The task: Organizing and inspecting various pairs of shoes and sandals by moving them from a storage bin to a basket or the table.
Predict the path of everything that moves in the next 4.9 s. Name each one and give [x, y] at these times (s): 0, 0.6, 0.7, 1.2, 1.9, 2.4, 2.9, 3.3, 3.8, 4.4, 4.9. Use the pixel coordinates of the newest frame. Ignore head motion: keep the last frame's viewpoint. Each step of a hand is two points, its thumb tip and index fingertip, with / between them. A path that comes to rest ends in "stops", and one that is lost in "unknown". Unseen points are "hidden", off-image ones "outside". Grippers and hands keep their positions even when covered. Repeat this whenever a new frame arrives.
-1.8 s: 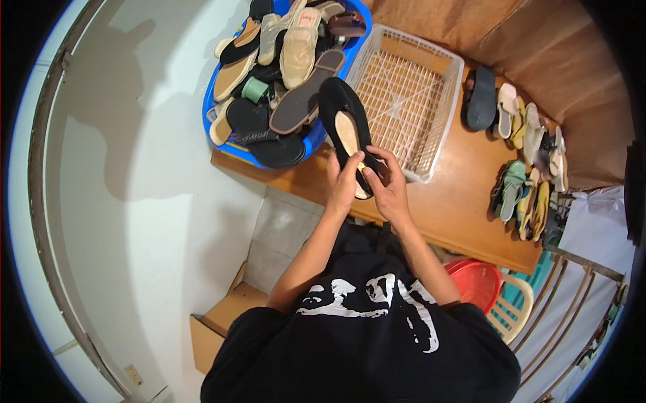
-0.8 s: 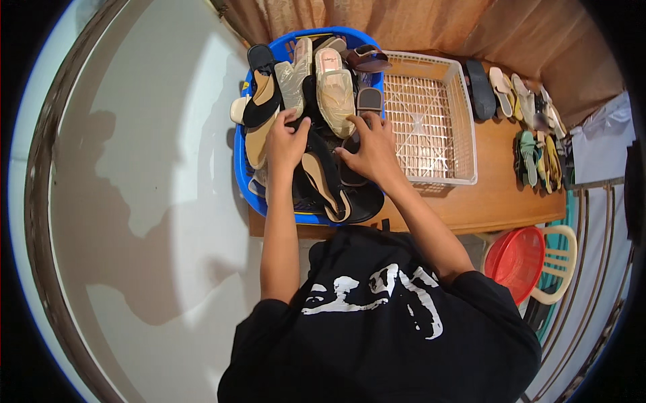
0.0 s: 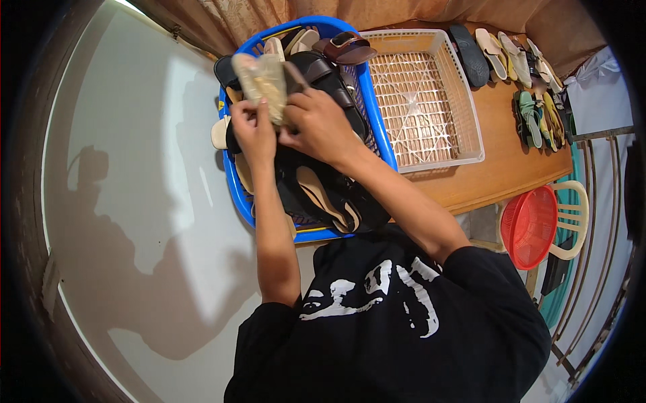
black slingback flat: [317, 191] [317, 191] [317, 191] [312, 202] [379, 213] [439, 175] [468, 183] [466, 183] [456, 169] [470, 169] [497, 186]
black slingback flat: hidden [305, 103] [310, 112] [322, 127] [381, 170] [438, 157] [463, 159] [466, 155] [474, 172] [454, 171] [453, 183]
cream-gold embroidered mule: [261, 85] [223, 114] stops
brown slide with white strap: [297, 81] [269, 123] stops
left hand: [266, 102]/[255, 106] [239, 134]/[221, 133] [244, 143]/[224, 142] [301, 190]/[263, 177] [350, 185]/[335, 142] [420, 166]/[408, 142] [448, 179]/[437, 151] [435, 178]/[430, 152] [427, 159]/[434, 152] [444, 178]/[442, 148] [382, 133]/[414, 121]
right hand: [286, 132]/[290, 121] [300, 104]/[296, 98] [319, 119]/[316, 102] [332, 137]/[334, 109] [385, 197]/[390, 144] [438, 181]/[444, 138] [465, 171]/[469, 140] [463, 163]/[468, 135] [477, 196]/[475, 163] [461, 196]/[464, 166] [474, 243]/[485, 193]

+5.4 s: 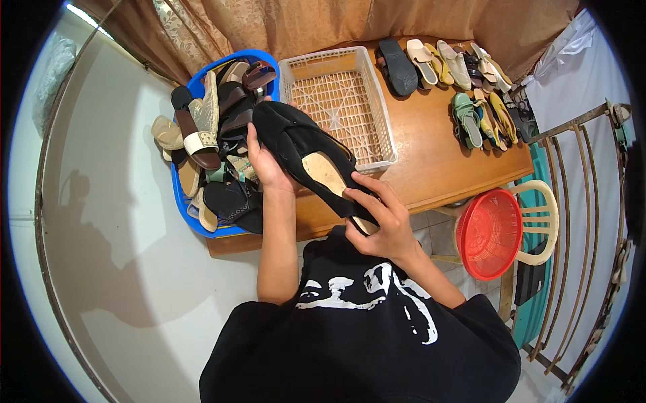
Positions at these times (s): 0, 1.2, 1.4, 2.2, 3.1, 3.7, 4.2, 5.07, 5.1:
black slingback flat: [308, 156] [351, 145] [373, 149] [439, 138] [439, 126] [439, 124] [445, 121] stops
black slingback flat: [322, 173] [355, 159] [373, 160] [439, 145] [439, 131] [440, 129] [448, 124] stops
left hand: [248, 126]/[274, 102] [354, 160]/[372, 150] [370, 161]/[384, 154] [426, 117]/[413, 114] [426, 110]/[419, 107] [429, 110]/[419, 107] [420, 136]/[415, 132] [333, 178]/[338, 173] [326, 179]/[332, 174]
right hand: [355, 220]/[352, 192] [366, 210]/[395, 175] [380, 212]/[399, 184] [447, 180]/[448, 167] [444, 160]/[448, 148] [448, 158]/[450, 149] [458, 157]/[461, 138] [347, 191]/[344, 184] [341, 191]/[338, 184]

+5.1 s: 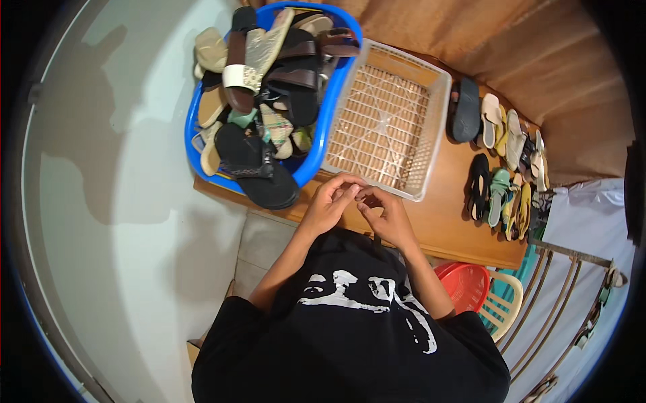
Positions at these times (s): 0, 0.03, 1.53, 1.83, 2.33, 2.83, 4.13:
cream-gold embroidered mule: [210, 49] [210, 49] [207, 55] [221, 64] [261, 57] [263, 63] [263, 63]
cream-silver embroidered mule: [266, 45] [266, 45] [264, 43] [281, 45] [286, 53] [282, 46] [282, 46]
brown slide with white strap: [238, 74] [238, 74] [234, 68] [252, 87] [252, 87] [252, 87] [274, 104]
black flip-flop with braided strap: [254, 166] [254, 166] [254, 166] [254, 166] [254, 166] [254, 166] [248, 130]
left hand: [356, 188]/[363, 185] [350, 187]/[358, 184] [221, 81]/[209, 81] [238, 93]/[225, 90] [252, 93]/[246, 76] [250, 104]/[253, 85] [237, 125]/[227, 104]
right hand: [361, 206]/[362, 197] [356, 203]/[356, 195] [260, 80]/[262, 73] [278, 90]/[292, 76] [279, 117]/[294, 85] [282, 121]/[289, 87] [289, 127]/[296, 111]

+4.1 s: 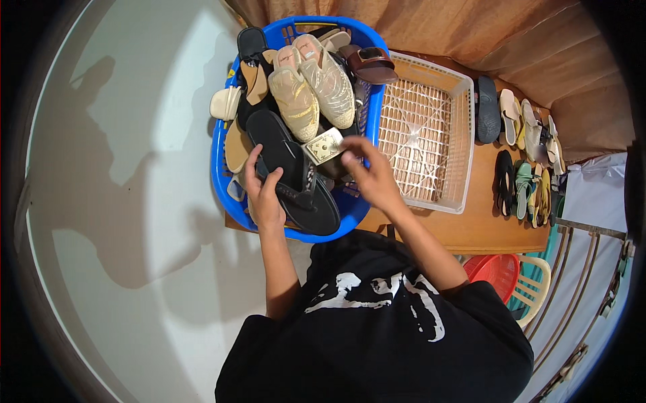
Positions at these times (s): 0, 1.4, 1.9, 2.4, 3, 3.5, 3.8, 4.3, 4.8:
cream-gold embroidered mule: [294, 96] [294, 96] [284, 98] [345, 135] stops
black flip-flop with braided strap: [294, 173] [357, 147] [270, 183] [264, 186] [264, 186] [283, 193] [338, 207] [412, 215] [446, 233]
black flip-flop with braided strap: hidden hidden hidden [270, 138] [263, 127] [352, 147] [368, 189] [507, 197] [534, 231]
black sandal with two dark brown straps: hidden [374, 98] [359, 113] stops
left hand: [280, 169]/[262, 145] [350, 123]/[343, 110] [255, 179]/[236, 164] [246, 195]/[233, 166] [246, 189]/[241, 169] [247, 179]/[257, 169] [302, 180]/[318, 173] [363, 190]/[389, 182] [440, 197]/[462, 205]
right hand: [341, 166]/[343, 146] [380, 129]/[388, 99] [319, 146]/[303, 123] [277, 133]/[278, 132] [277, 130]/[268, 116] [391, 175]/[393, 155] [388, 232]/[378, 192] [508, 219]/[515, 182] [563, 220]/[558, 224]

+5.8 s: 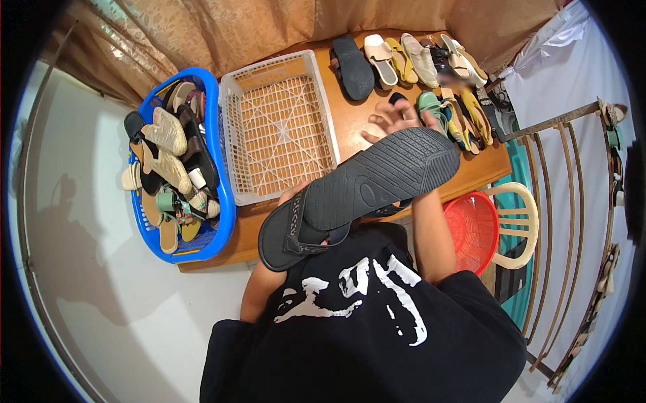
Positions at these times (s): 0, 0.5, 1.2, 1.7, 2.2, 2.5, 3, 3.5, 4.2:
black flip-flop with braided strap: [306, 222] [294, 214] [296, 205] [297, 207] [292, 208] [301, 188] [299, 110] [260, 114] [243, 119]
black flip-flop with braided strap: [382, 178] [364, 182] [375, 186] [359, 182] [359, 182] [357, 162] [327, 164] [306, 169] [315, 182]
left hand: [301, 197]/[315, 184] [304, 190]/[311, 175] [303, 193]/[309, 170] [303, 186]/[319, 167] [297, 191]/[301, 169] [289, 149]/[339, 156] [319, 137]/[317, 126] [227, 123]/[268, 107] [213, 131]/[255, 103]
right hand: [436, 112]/[404, 120] [401, 162]/[398, 150] [414, 162]/[405, 151] [394, 160]/[384, 147] [393, 161]/[391, 147] [401, 141]/[401, 124] [344, 155]/[348, 114] [328, 178]/[328, 143] [345, 178]/[328, 170]

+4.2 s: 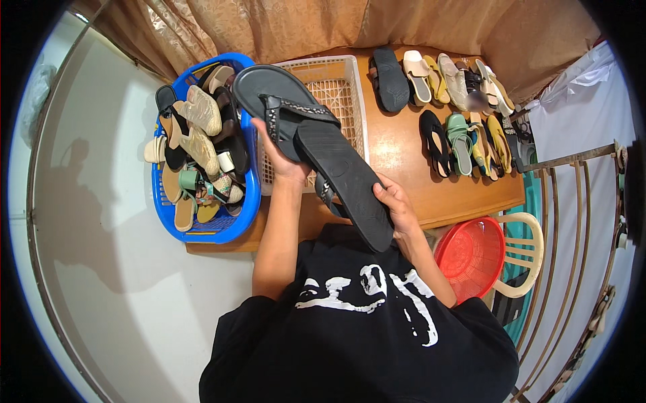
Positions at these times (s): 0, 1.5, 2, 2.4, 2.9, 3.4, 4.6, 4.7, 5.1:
black flip-flop with braided strap: [285, 113] [359, 125] [401, 118] [407, 132] [400, 146] [403, 148] [404, 142] [405, 141] [408, 138]
black flip-flop with braided strap: [345, 184] [380, 154] [415, 148] [417, 159] [407, 166] [409, 169] [408, 163] [410, 162] [412, 158]
left hand: [253, 119]/[297, 99] [340, 125]/[391, 125] [380, 107]/[406, 114] [403, 120]/[408, 128] [396, 136]/[392, 139] [399, 144]/[390, 142] [398, 152]/[384, 141] [397, 156]/[384, 143] [390, 184]/[387, 173]
right hand: [376, 184]/[359, 175] [368, 189]/[383, 161] [413, 176]/[439, 147] [415, 187]/[427, 161] [413, 202]/[413, 185] [414, 205]/[417, 183] [411, 204]/[417, 204] [410, 204]/[416, 205] [389, 181]/[392, 168]

